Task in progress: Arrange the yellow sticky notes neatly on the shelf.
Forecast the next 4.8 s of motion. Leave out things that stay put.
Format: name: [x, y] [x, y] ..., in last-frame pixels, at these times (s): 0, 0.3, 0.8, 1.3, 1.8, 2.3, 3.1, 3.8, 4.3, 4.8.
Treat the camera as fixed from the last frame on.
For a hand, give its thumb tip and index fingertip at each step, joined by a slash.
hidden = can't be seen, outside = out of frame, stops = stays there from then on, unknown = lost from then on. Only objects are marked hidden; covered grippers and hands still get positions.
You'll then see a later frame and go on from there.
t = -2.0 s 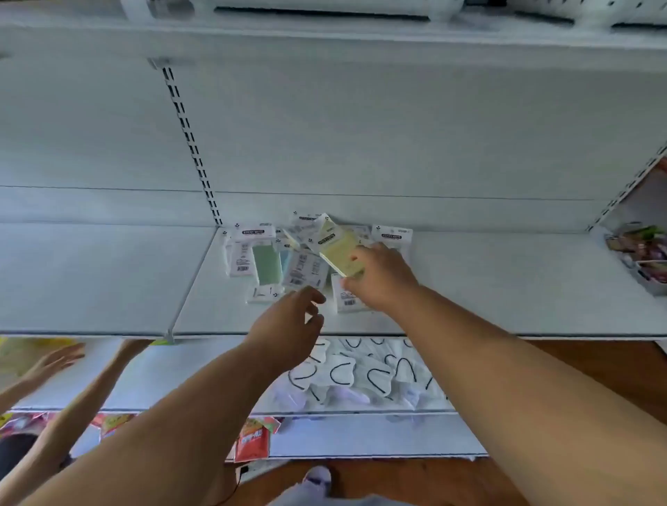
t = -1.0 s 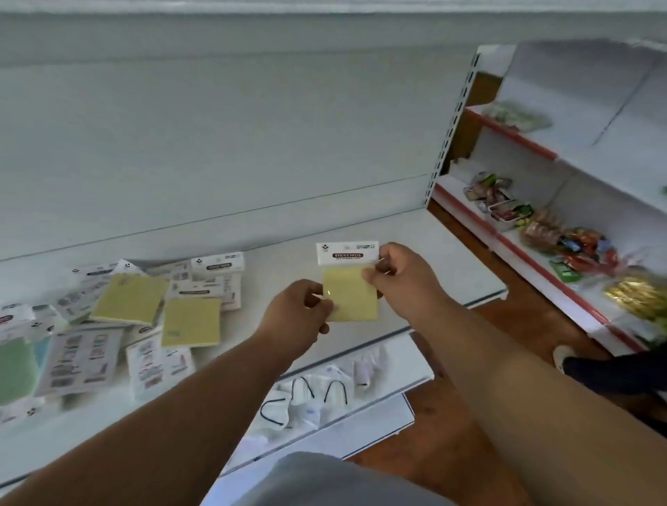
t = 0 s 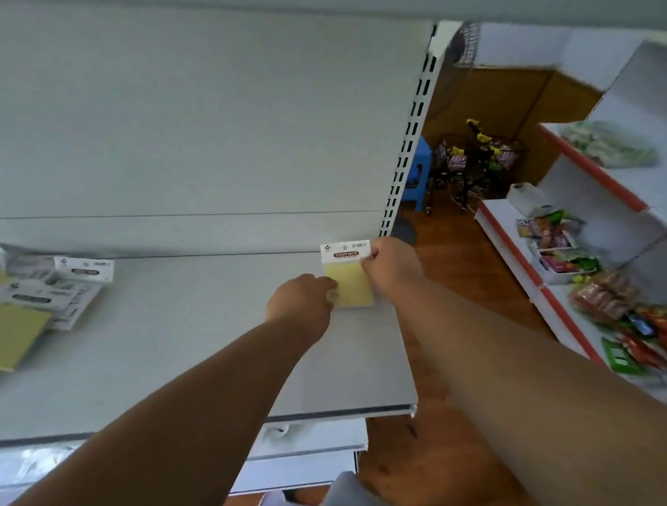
yellow sticky note pack: [17, 329] [17, 329] [17, 329] [9, 329] [58, 343] [285, 336] [349, 278] stops
left hand: [328, 297]/[335, 280] [330, 294]/[338, 283] [203, 352]/[206, 336] outside outside [244, 375]/[250, 338] [332, 295]/[328, 280] [200, 348]/[202, 326] outside outside
right hand: [367, 256]/[370, 257] [367, 260]/[370, 259] [243, 286]/[253, 287] outside/[18, 328] [64, 334]/[78, 320] [302, 316]/[309, 307] [372, 261]/[370, 262] [225, 287]/[231, 278] outside outside

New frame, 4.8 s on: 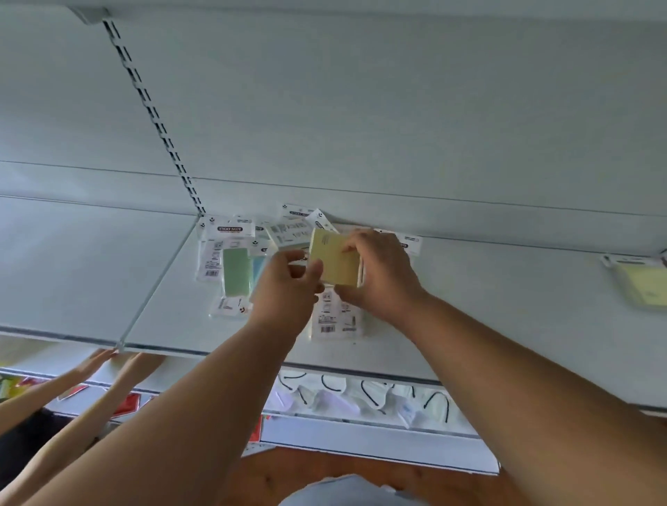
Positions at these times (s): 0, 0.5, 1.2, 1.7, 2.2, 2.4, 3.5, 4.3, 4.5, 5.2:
yellow sticky note pack: [335, 258] [537, 308] outside outside outside outside outside hidden hidden hidden
yellow sticky note pack: [336, 315] [336, 315] [336, 315] [336, 315] [336, 315] [336, 315] [365, 306] outside outside outside
left hand: [317, 260]/[309, 255] [521, 313]/[531, 300] outside outside outside [631, 369]/[613, 362] [366, 334]/[366, 319] outside outside outside
right hand: [335, 291]/[346, 251] [580, 288]/[558, 313] outside outside outside [649, 341]/[664, 340] [391, 292]/[390, 295] outside outside outside

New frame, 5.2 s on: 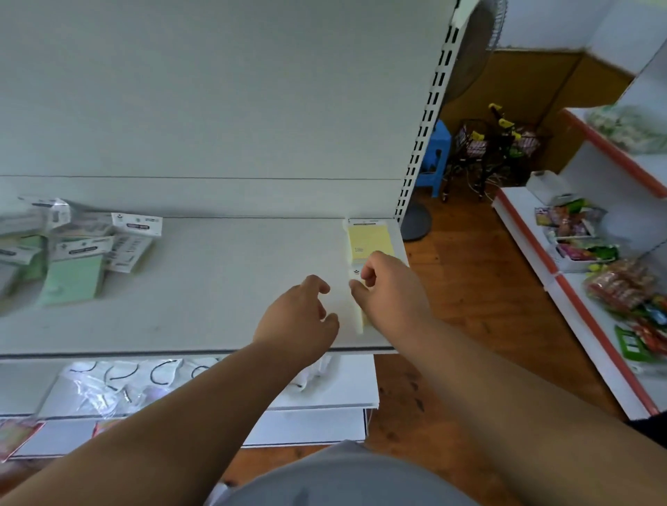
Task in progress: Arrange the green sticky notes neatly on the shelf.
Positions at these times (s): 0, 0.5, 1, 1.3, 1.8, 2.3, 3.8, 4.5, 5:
green sticky note pack: [73, 275] [73, 275] [83, 270] [135, 258] [271, 235] stops
yellow sticky note pack: [129, 248] [129, 248] [129, 248] [129, 248] [129, 248] [129, 248] [169, 269] [372, 246] [367, 238]
left hand: [333, 308]/[328, 282] [98, 287]/[102, 271] [43, 289]/[47, 268] [100, 284]/[106, 262] [245, 253]/[258, 239] [246, 257]/[261, 243] [118, 288]/[122, 275] [355, 260]/[351, 237] [362, 252]/[346, 245]
right hand: [352, 278]/[364, 278] [125, 270]/[140, 268] [94, 257]/[113, 255] [145, 256]/[152, 250] [286, 233]/[287, 231] [290, 233]/[301, 215] [173, 255]/[180, 258] [392, 234]/[392, 222] [394, 227]/[387, 226]

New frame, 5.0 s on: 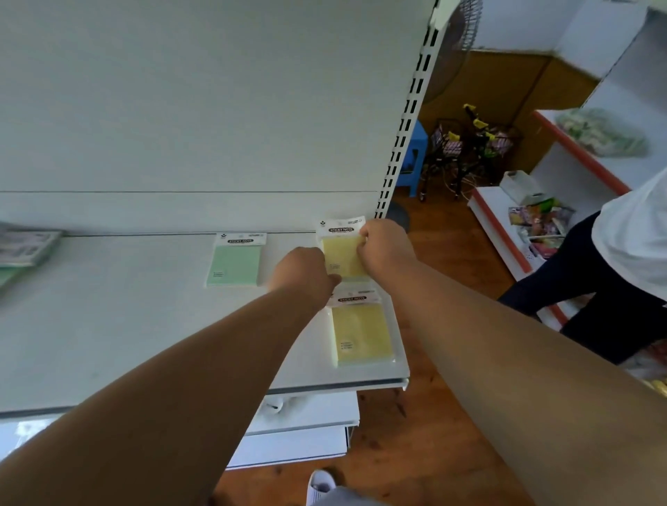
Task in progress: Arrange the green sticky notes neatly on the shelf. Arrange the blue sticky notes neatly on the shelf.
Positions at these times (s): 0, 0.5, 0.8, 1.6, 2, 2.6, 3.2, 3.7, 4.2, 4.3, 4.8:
yellow sticky note pack: outside outside outside outside outside [254, 301] [360, 328] [372, 325] stops
left hand: [337, 273]/[320, 265] [273, 281]/[270, 262] [104, 301]/[110, 284] outside outside [221, 322]/[216, 300] [350, 348]/[328, 326] [260, 337]/[253, 323] outside outside outside
right hand: [371, 243]/[364, 242] [290, 245]/[293, 234] [121, 255]/[132, 245] outside outside [259, 279]/[278, 279] [364, 303]/[385, 288] [286, 288]/[297, 282] outside outside outside

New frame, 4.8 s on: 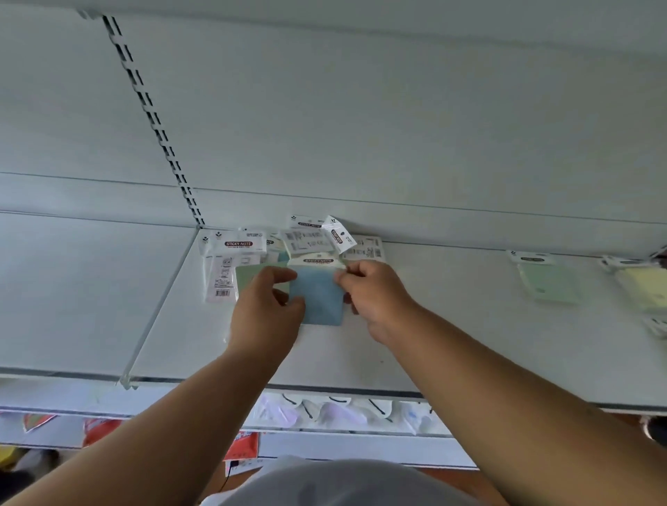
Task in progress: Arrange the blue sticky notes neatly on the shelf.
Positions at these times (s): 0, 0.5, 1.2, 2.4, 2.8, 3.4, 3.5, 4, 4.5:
blue sticky note pack: [317, 292] [438, 291] hidden hidden [462, 272] stops
yellow sticky note pack: [307, 242] [307, 242] [307, 242] [415, 278] [617, 337] outside outside outside outside
left hand: [295, 296]/[293, 275] [433, 306]/[434, 274] [409, 281]/[400, 266] [397, 285]/[404, 282] [610, 340]/[601, 322] outside/[652, 275] outside/[649, 270] outside/[666, 291] [501, 310]/[497, 299]
right hand: [333, 274]/[335, 278] [466, 276]/[470, 273] [435, 263]/[442, 258] [443, 263]/[438, 265] [644, 319]/[643, 317] outside outside outside [532, 275]/[529, 262]

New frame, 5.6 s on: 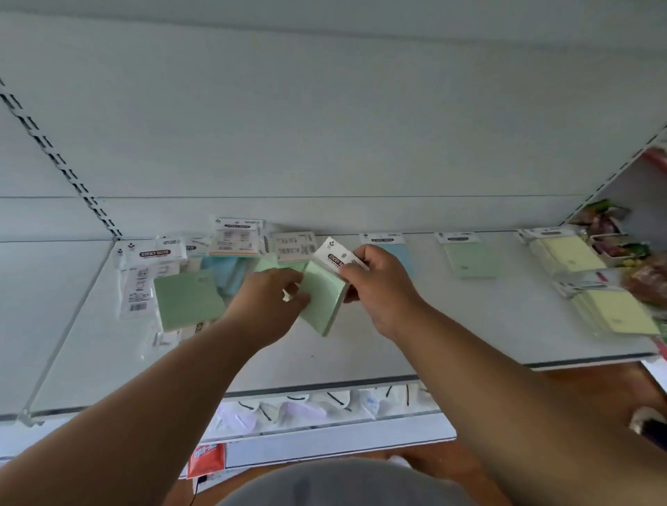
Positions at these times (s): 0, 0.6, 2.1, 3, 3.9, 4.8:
green sticky note pack: [322, 293] [475, 250] [474, 251] [474, 251] hidden hidden
green sticky note pack: [273, 264] [273, 264] [278, 276] [493, 294] [503, 255] [466, 256]
left hand: [305, 291]/[304, 279] [472, 262]/[450, 242] [274, 297]/[265, 273] [472, 308]/[460, 288] [471, 276]/[466, 259] [257, 298]/[260, 285]
right hand: [343, 271]/[344, 271] [500, 241]/[497, 237] [290, 268]/[294, 261] [492, 281]/[496, 270] [481, 246]/[482, 236] [285, 260]/[285, 244]

